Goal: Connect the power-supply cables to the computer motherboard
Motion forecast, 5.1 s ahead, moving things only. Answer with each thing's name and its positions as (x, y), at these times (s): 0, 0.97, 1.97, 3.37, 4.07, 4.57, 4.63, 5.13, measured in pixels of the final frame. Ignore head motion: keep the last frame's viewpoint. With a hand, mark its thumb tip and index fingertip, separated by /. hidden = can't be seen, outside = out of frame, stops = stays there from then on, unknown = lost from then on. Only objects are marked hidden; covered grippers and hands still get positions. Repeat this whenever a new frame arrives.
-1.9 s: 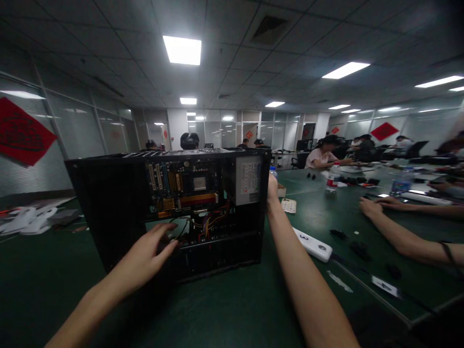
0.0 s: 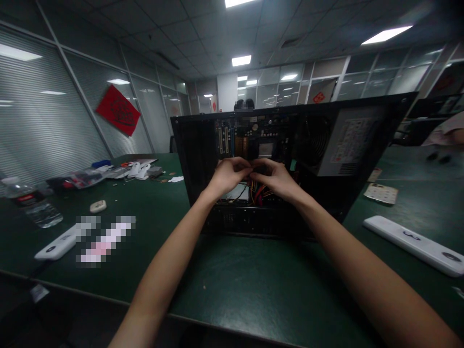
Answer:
black power connector with multicolored wires: (253, 172) (254, 178) (255, 179) (255, 179) (273, 140) (272, 140) (273, 140) (273, 148)
smartphone in a green case: (107, 241) hidden (109, 242) hidden (175, 176) stops
right hand: (250, 174)/(248, 166) (250, 182)/(245, 174) (250, 184)/(245, 176) (250, 182)/(245, 174) (278, 132)/(277, 118) (283, 124)/(268, 118) (285, 123)/(269, 119) (283, 131)/(269, 130)

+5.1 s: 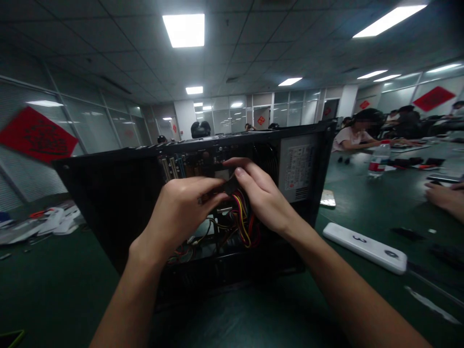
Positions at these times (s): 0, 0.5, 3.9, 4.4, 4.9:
black power connector with multicolored wires: (231, 185) (222, 189) (208, 212) (212, 215) (217, 212)
left hand: (225, 197)/(226, 185) (219, 204)/(216, 196) (211, 230)/(215, 199) (212, 233)/(215, 201) (217, 231)/(219, 198)
right hand: (237, 169)/(222, 167) (223, 177)/(212, 171) unknown

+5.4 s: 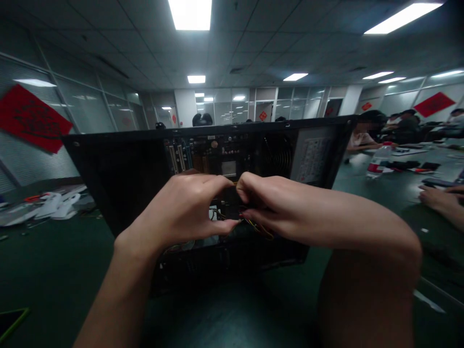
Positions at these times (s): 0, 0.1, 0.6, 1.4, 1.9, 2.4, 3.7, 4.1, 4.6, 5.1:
black power connector with multicolored wires: (231, 202) (231, 202) (227, 199) (225, 183) (221, 190) (218, 184) (231, 163) (231, 167) (232, 190) (235, 197)
left hand: (228, 217)/(233, 194) (227, 217)/(232, 195) (226, 209)/(228, 188) (220, 205)/(235, 158) (219, 209)/(235, 171) (222, 206)/(231, 163) (218, 184)/(230, 168) (218, 183)/(227, 173) (228, 197)/(231, 192) (231, 205)/(230, 205)
right hand: (248, 215)/(250, 212) (247, 214)/(248, 211) (236, 210)/(241, 202) (230, 199)/(238, 189) (224, 208)/(235, 200) (227, 201)/(229, 193) (241, 159)/(224, 157) (245, 174)/(222, 159) (244, 192)/(236, 192) (239, 204)/(235, 199)

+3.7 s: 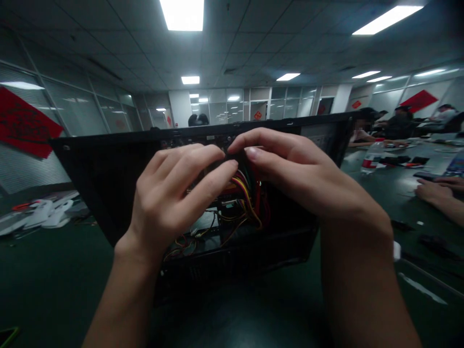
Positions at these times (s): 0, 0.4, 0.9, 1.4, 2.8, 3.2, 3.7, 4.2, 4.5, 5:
black power connector with multicolored wires: (236, 162) (234, 167) (233, 191) (236, 198) (233, 201) stops
left hand: (222, 185)/(236, 168) (221, 185)/(231, 174) (229, 199)/(232, 193) (232, 206)/(231, 207) (226, 206)/(228, 209) stops
right hand: (247, 158)/(228, 156) (249, 174)/(224, 159) (246, 192)/(237, 192) (241, 205)/(236, 199) (242, 208)/(239, 205) (241, 206)/(237, 206) (240, 207)/(237, 206) (240, 210)/(238, 207) stops

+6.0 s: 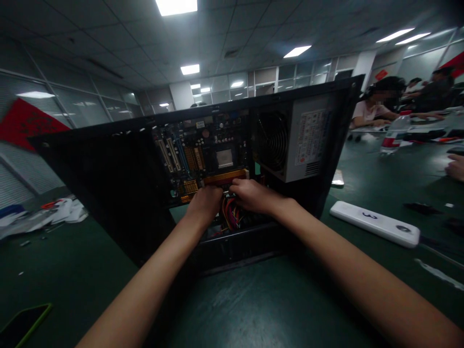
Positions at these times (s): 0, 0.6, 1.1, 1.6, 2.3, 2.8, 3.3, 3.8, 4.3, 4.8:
right hand: (236, 198)/(233, 197) (233, 195)/(230, 196) (234, 196)/(230, 195) (232, 194)/(229, 194) (238, 194)/(232, 194) (241, 191)/(233, 191) (242, 192)/(238, 195) stops

